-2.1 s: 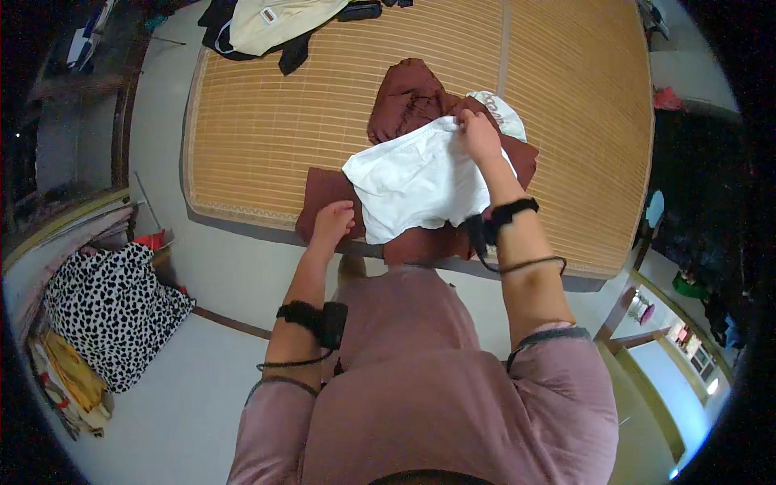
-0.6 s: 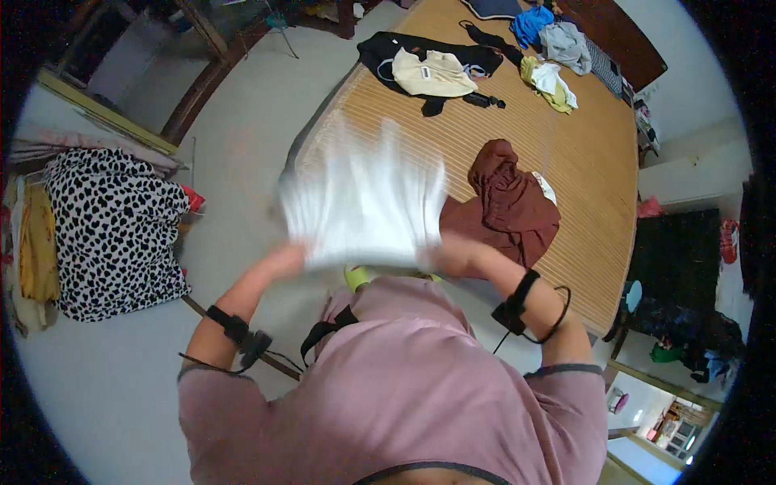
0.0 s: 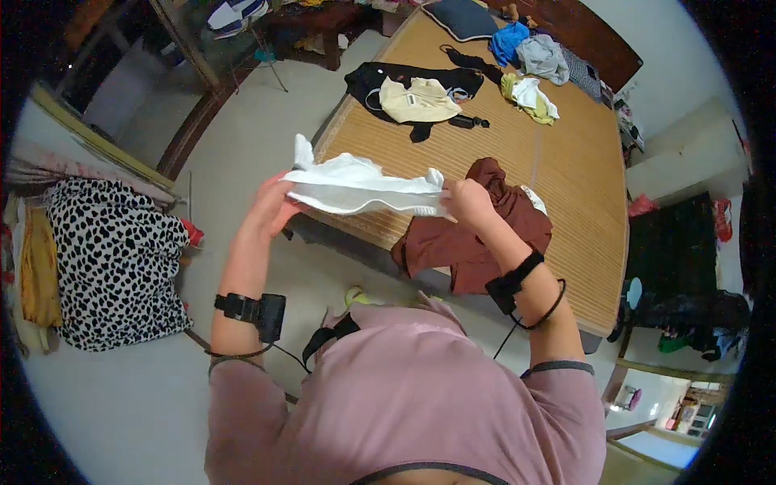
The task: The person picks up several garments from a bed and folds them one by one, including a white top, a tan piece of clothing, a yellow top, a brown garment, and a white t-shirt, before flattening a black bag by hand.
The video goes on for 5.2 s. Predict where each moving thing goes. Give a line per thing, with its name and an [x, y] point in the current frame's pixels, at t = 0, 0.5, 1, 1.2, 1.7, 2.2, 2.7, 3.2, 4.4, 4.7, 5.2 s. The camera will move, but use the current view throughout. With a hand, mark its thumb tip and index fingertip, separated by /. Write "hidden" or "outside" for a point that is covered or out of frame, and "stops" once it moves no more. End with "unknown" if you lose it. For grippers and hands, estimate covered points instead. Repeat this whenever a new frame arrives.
white undershorts: [361, 184] [383, 210] [371, 213] [334, 214] [406, 165] [376, 139] [355, 164] [354, 198] [443, 209] [487, 181] [485, 206]
left hand: [294, 177]/[305, 170] [324, 169]/[359, 176] [310, 161]/[354, 174] [257, 113]/[293, 120] [301, 222]/[310, 215] [288, 187]/[286, 185] [300, 146]/[292, 128] [256, 140]/[270, 141] [350, 127]/[353, 130] [425, 120]/[430, 122] [416, 204]/[422, 204]
right hand: [448, 200]/[447, 192] [439, 179]/[417, 184] [421, 161]/[373, 169] [391, 258]/[387, 249] [445, 202]/[444, 192] [446, 218]/[440, 207] [428, 237]/[427, 226] [448, 184]/[440, 175] [512, 229]/[518, 224] [558, 202]/[557, 196] [525, 264]/[521, 258]

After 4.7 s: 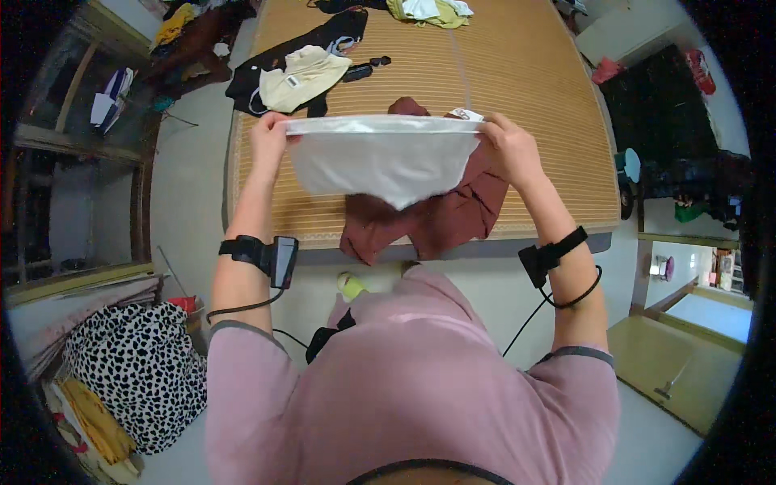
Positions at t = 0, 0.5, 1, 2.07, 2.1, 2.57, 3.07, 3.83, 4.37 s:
white undershorts: [382, 155] [418, 152] [404, 148] [251, 167] [244, 172] [241, 139] [306, 201] [233, 69] [278, 215]
left hand: [285, 123]/[292, 120] [341, 192]/[348, 188] [318, 173]/[313, 171] [268, 139]/[298, 144] [267, 140]/[296, 146] [249, 160]/[259, 154] [272, 227]/[278, 226] [201, 102]/[203, 91] [254, 195]/[259, 199]
right hand: [487, 139]/[483, 131] [485, 206]/[478, 200] [475, 186]/[469, 176] [278, 214]/[261, 209] [274, 208]/[255, 199] [300, 134]/[291, 124] [371, 214]/[368, 209] [299, 86]/[292, 72] [303, 189]/[303, 194]

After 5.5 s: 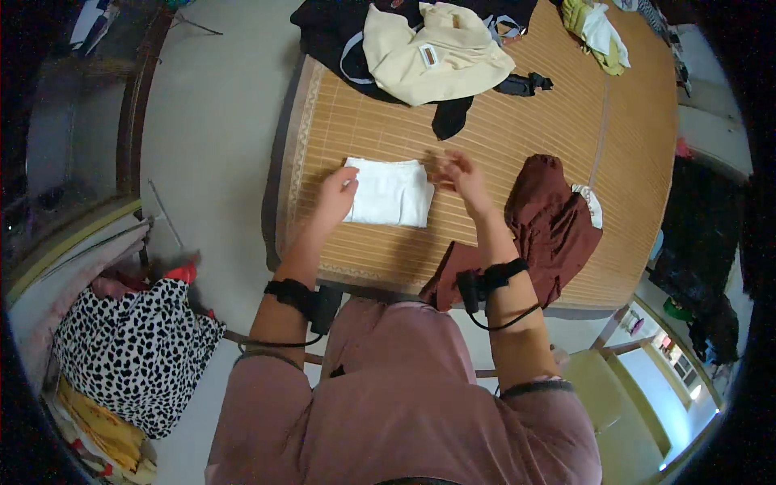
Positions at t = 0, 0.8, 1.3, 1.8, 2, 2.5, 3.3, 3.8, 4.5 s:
cream shorts: [434, 55] [434, 55] [435, 103] [539, 305] [562, 369] [538, 452] [518, 437] [519, 416] [495, 452]
left hand: [354, 177]/[353, 164] [375, 132]/[377, 126] [375, 69]/[425, 79] [541, 237]/[567, 247] [538, 325]/[549, 292] [527, 420]/[531, 408] outside/[529, 467] [500, 460]/[502, 445] [478, 440]/[492, 422]
right hand: [446, 162]/[447, 153] [474, 69]/[467, 68] [430, 236]/[417, 219] [602, 264]/[604, 237] [639, 360]/[651, 336] [575, 479]/[594, 468] [574, 444]/[578, 431] [588, 431]/[608, 424] [535, 451]/[546, 430]

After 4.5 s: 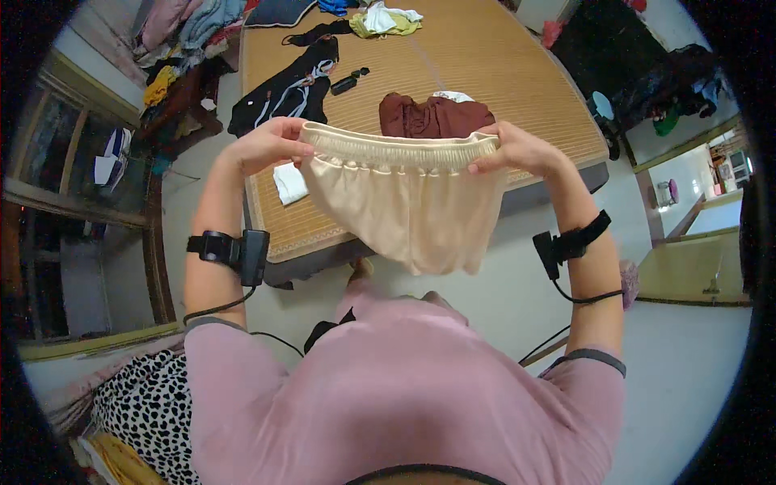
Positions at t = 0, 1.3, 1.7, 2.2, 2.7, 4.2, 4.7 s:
cream shorts: [406, 194] [359, 111] [350, 59] [359, 155] [364, 163] [300, 149] [300, 149]
left hand: [315, 150]/[324, 141] [327, 87]/[330, 86] [307, 73]/[316, 62] [349, 194]/[354, 185] [341, 195]/[333, 203] [262, 183]/[270, 179] [283, 205]/[288, 205]
right hand: [477, 175]/[467, 158] [367, 74]/[367, 55] [382, 56]/[364, 36] [401, 165]/[389, 157] [386, 162]/[403, 162] [333, 145]/[335, 144] [381, 121]/[380, 123]

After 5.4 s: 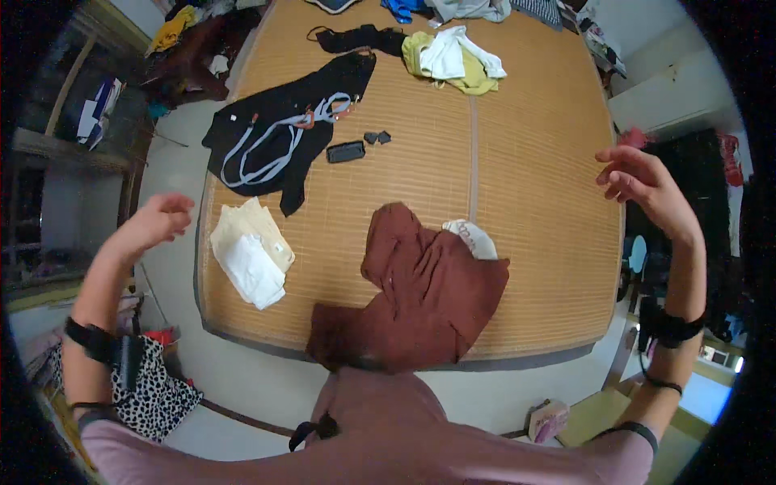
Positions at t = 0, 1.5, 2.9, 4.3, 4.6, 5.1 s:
white lace-trimmed top: [453, 52] [457, 122] [415, 272] [417, 289] [410, 289] [372, 363]
yellow-green garment: [455, 73] [448, 149] [456, 231] stops
left hand: [187, 217]/[192, 210] [374, 173]/[379, 155] [406, 294]/[414, 273] [410, 347]/[417, 331] [368, 358]/[375, 344] [326, 356]/[324, 274]
right hand: [613, 174]/[601, 161] [478, 182]/[472, 172] [424, 311]/[424, 308] [405, 279]/[436, 269] [420, 279]/[422, 273] [369, 417]/[358, 426]

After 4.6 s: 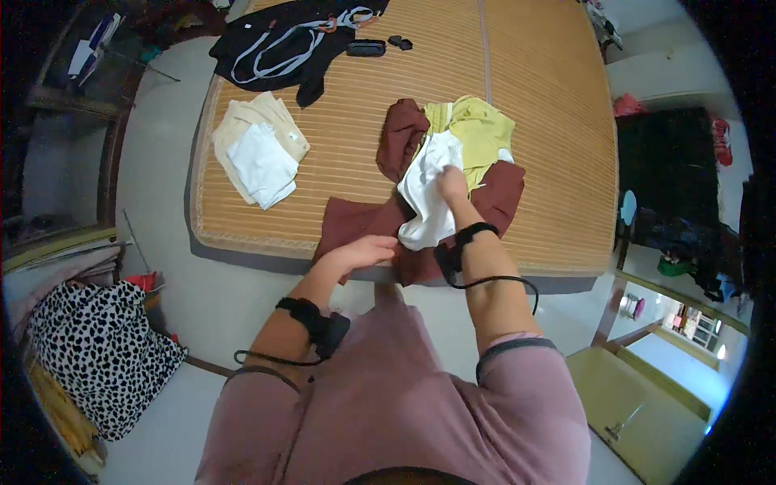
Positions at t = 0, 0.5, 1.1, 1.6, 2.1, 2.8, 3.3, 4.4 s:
white lace-trimmed top: [429, 188] [434, 208] [415, 197] [316, 154] [279, 88] [233, 116] [161, 68] [203, 226]
left hand: [395, 255]/[399, 243] [376, 207]/[376, 107] [346, 203]/[352, 127] outside/[127, 28] unknown
right hand: [441, 173]/[441, 170] [521, 162]/[510, 181] unknown

